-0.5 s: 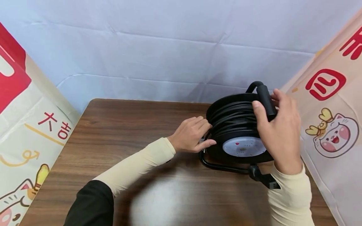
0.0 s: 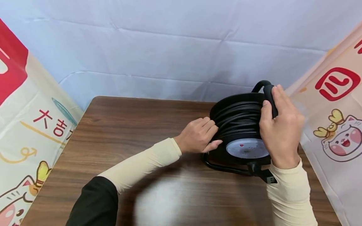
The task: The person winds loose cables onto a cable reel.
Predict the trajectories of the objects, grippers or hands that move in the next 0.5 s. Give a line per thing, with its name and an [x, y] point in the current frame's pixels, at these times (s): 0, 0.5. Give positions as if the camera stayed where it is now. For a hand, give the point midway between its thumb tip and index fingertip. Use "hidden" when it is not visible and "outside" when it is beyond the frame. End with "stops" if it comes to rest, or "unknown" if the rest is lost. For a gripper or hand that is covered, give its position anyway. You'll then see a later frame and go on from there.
black cable reel: [244, 130] [265, 126]
left hand: [221, 135] [241, 133]
right hand: [274, 93] [296, 88]

